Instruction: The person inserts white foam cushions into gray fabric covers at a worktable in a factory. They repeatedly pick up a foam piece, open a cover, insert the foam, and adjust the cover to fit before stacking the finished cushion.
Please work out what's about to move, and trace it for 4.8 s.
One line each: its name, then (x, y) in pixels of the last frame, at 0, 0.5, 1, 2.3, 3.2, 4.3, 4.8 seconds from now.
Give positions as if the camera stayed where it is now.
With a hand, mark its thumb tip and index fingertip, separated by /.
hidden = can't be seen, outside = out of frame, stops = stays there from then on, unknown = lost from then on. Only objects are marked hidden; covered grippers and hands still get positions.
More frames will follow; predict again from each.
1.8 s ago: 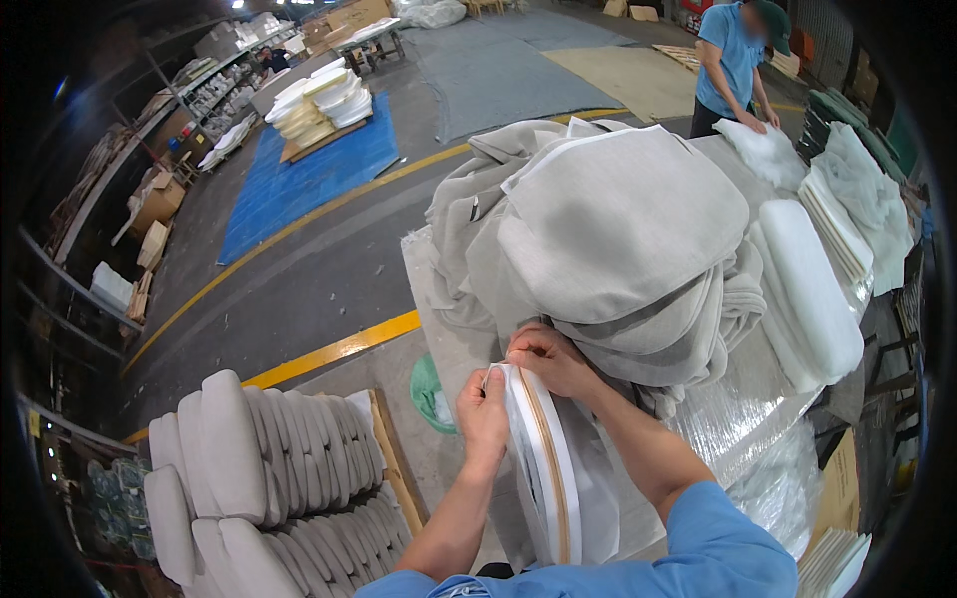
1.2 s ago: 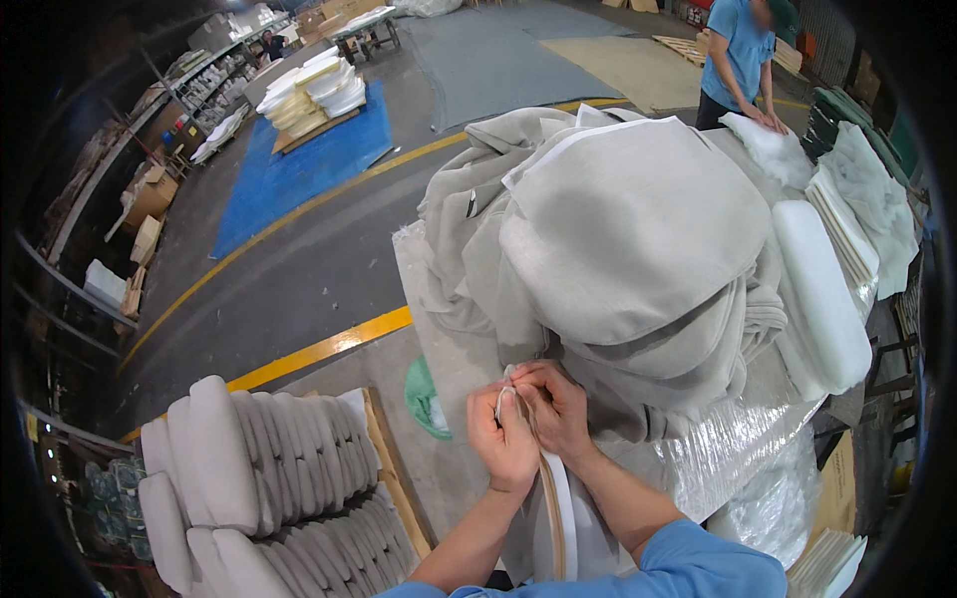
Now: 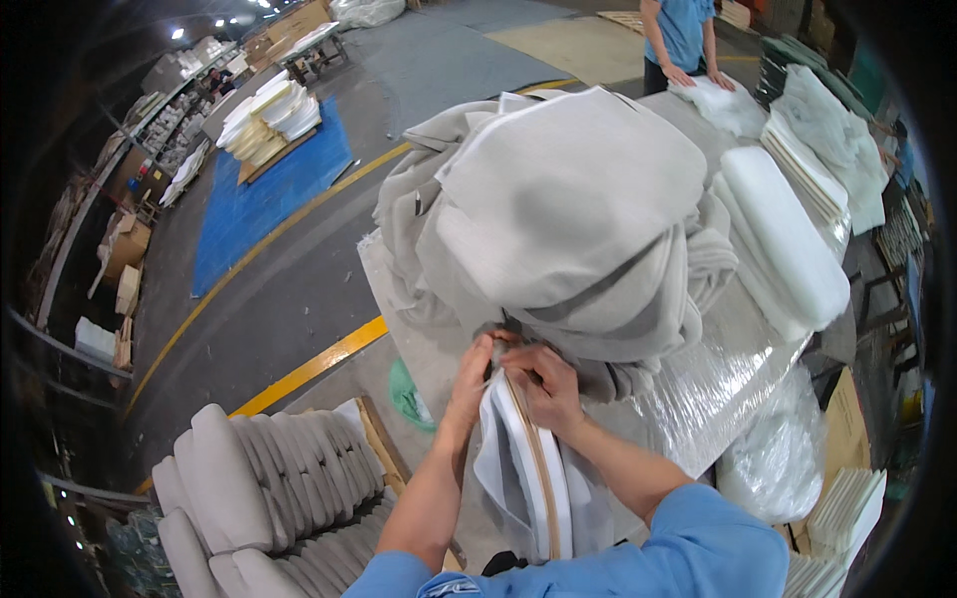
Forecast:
gray fabric-covered cushion: (529, 466) (538, 496) (540, 491) (637, 477) (691, 486) (669, 491) (628, 493)
left hand: (479, 331)/(507, 337) (365, 436)/(378, 444) (360, 456)/(366, 463) (744, 359)/(728, 359) (675, 424)/(702, 398) (687, 416)/(697, 413) (518, 473)/(535, 468)
right hand: (507, 369)/(506, 365) (644, 457)/(626, 455) (655, 472)/(629, 461) (732, 393)/(708, 377) (681, 440)/(722, 412) (742, 400)/(721, 403) (747, 385)/(725, 389)

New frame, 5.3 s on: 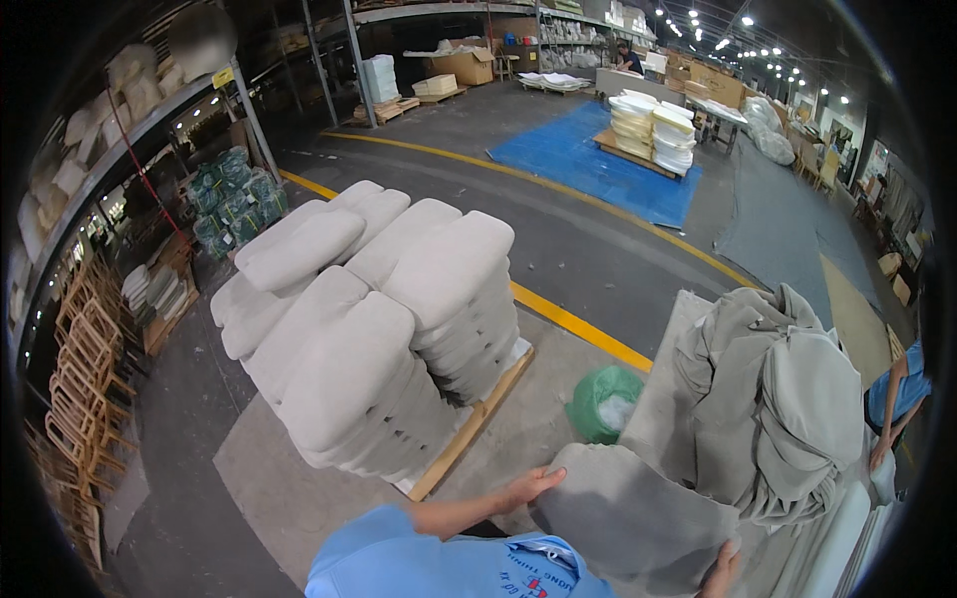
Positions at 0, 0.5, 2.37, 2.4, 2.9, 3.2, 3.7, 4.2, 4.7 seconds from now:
gray fabric-covered cushion: (636, 520) (513, 439) (376, 190) (376, 188) (374, 181) (374, 181) (374, 181) hidden hidden
left hand: (567, 469)/(567, 477) (424, 388)/(458, 389) unknown
right hand: (729, 539)/(742, 539) (666, 546)/(684, 506) (407, 192)/(410, 189) (407, 193)/(410, 190) (397, 206)/(398, 196) (418, 247)/(414, 237) (492, 430)/(497, 423) (547, 520)/(558, 509) outside

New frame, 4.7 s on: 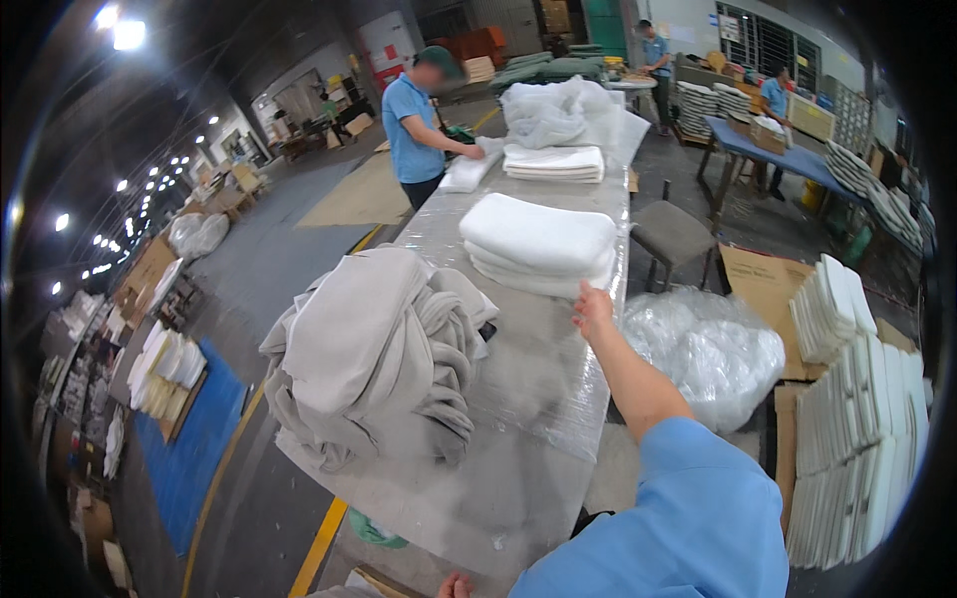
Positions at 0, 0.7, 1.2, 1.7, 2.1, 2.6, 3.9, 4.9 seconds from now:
white foam cushion insert: (538, 232) (515, 214) (571, 281) (496, 537) (525, 527) (542, 527) (550, 526) (523, 537)
left hand: (462, 575)/(456, 569) outside (445, 588)/(445, 586) (433, 539)/(414, 511) (438, 547)/(429, 526) unknown
right hand: (577, 280)/(582, 287) (543, 200)/(558, 209) (597, 190)/(597, 176) (428, 546)/(422, 518) (633, 427)/(618, 430) (626, 480)/(596, 490) (580, 495)/(565, 502) (594, 489)/(579, 484)

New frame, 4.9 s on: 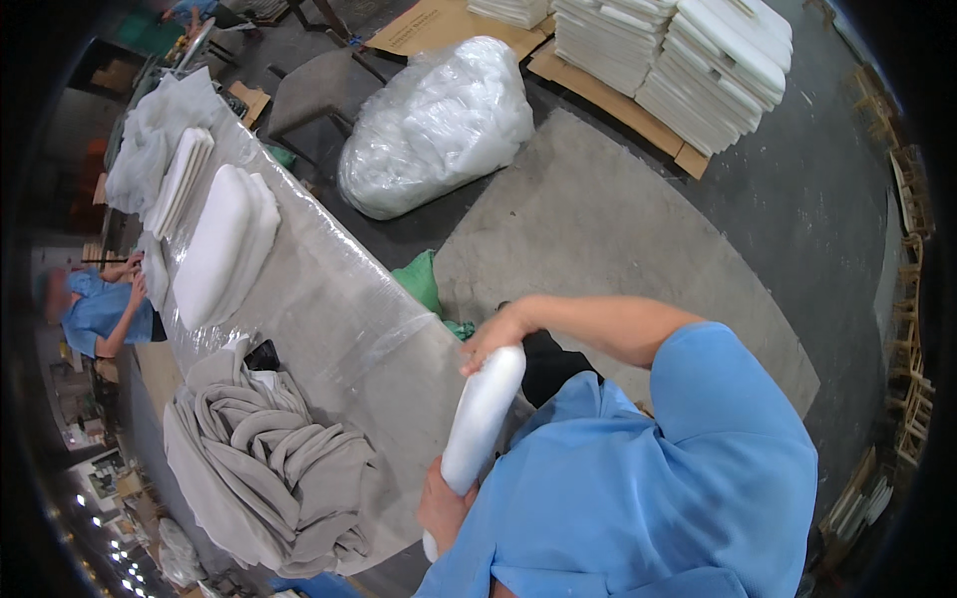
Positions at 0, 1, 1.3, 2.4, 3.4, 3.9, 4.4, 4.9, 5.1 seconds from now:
white foam cushion insert: (473, 441) (462, 433) (467, 439) (469, 457) (474, 470) (481, 465) stops
gray fabric cover: (202, 486) (202, 486) (202, 486) (224, 559) (297, 502) (346, 519) (389, 508) (380, 518) (395, 546)
left hand: (476, 480)/(440, 461) (466, 474)/(436, 456) (471, 472)/(444, 456) (469, 471)/(454, 463) (463, 476)/(441, 464) (428, 530)/(415, 532) (407, 552)/(398, 555) (416, 561)/(389, 513) (414, 584)/(398, 533)
right hand: (450, 350)/(452, 344) (478, 257)/(470, 308) (471, 301)/(471, 351) (285, 545)/(257, 547) (394, 476)/(369, 484) (432, 498)/(413, 491) (398, 426)/(395, 412) (393, 474)/(363, 441) (398, 481)/(353, 454)

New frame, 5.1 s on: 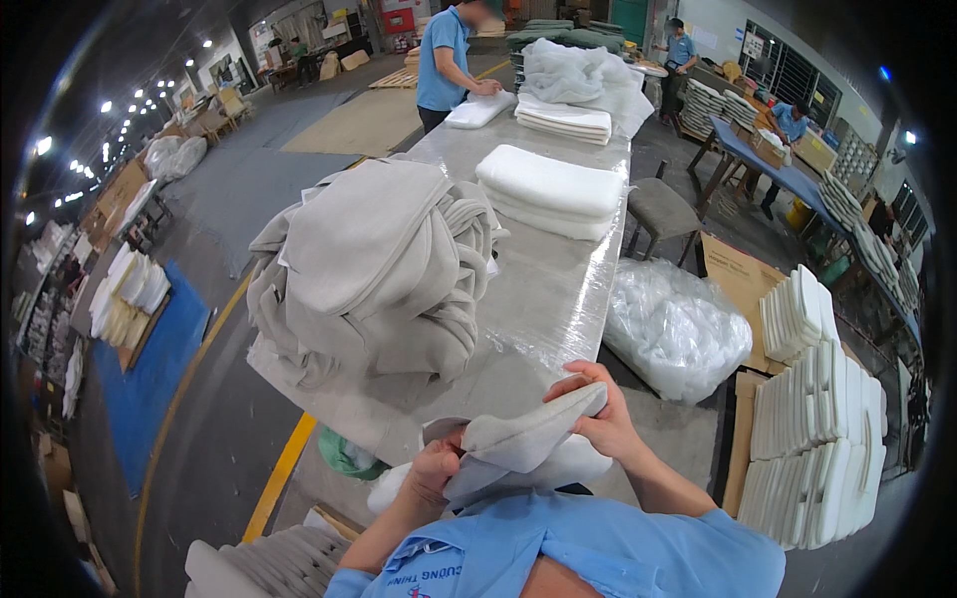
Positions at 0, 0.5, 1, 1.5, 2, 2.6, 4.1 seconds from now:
gray fabric cover: (520, 434) (521, 417) (550, 477) (513, 439) (505, 459) (493, 459) (460, 462)
left hand: (442, 462)/(490, 430) (437, 435)/(472, 414) (448, 470)/(473, 459) (413, 474)/(434, 478) (397, 490)/(412, 477) (411, 507)/(416, 491) (406, 491)/(403, 472)
right hand: (566, 416)/(562, 373) (585, 396)/(580, 387) (507, 339)/(483, 346) (430, 452)/(442, 463) (429, 484)/(433, 482) (406, 478)/(420, 484) (565, 452)/(535, 415)

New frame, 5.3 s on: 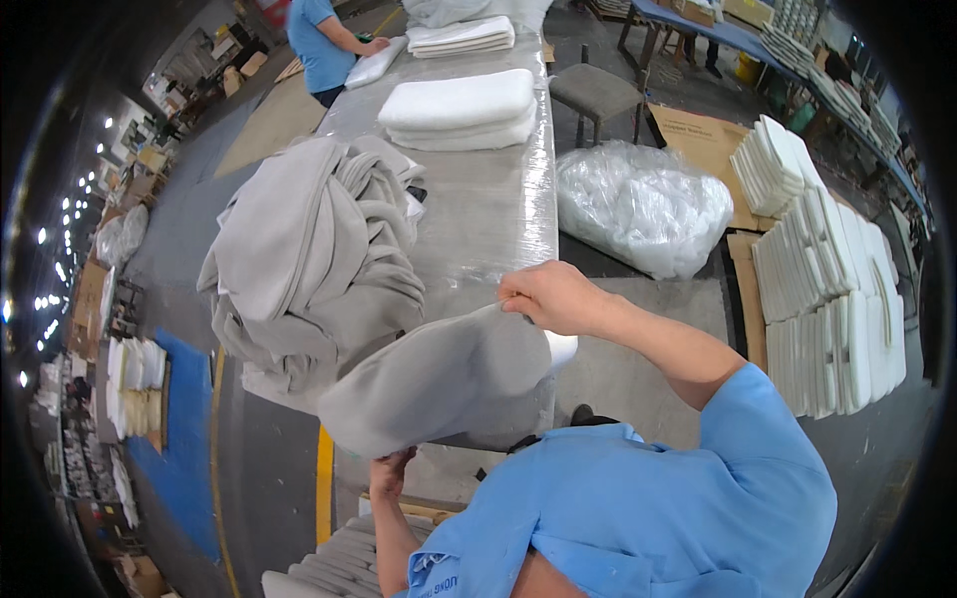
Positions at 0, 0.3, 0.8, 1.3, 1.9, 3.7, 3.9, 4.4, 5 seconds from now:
gray fabric cover: (437, 381) (443, 391) (453, 401) (477, 414) (519, 406) (475, 420) (474, 427) (473, 416) (471, 404)
left hand: (410, 442)/(399, 424) (407, 445)/(394, 427) (412, 446)/(401, 432) (321, 423)/(313, 401) (514, 442)/(519, 415) (552, 373)/(526, 400) (535, 409)/(515, 423) (526, 400)/(515, 403) (536, 389)/(527, 378)
right hand: (506, 306)/(508, 300) (528, 319)/(528, 312) (555, 327)/(548, 322) (546, 363)/(540, 355) (573, 391)/(559, 395) (543, 390)/(533, 394) (547, 393)/(531, 395) (523, 418)/(519, 418) (538, 401)/(542, 406)

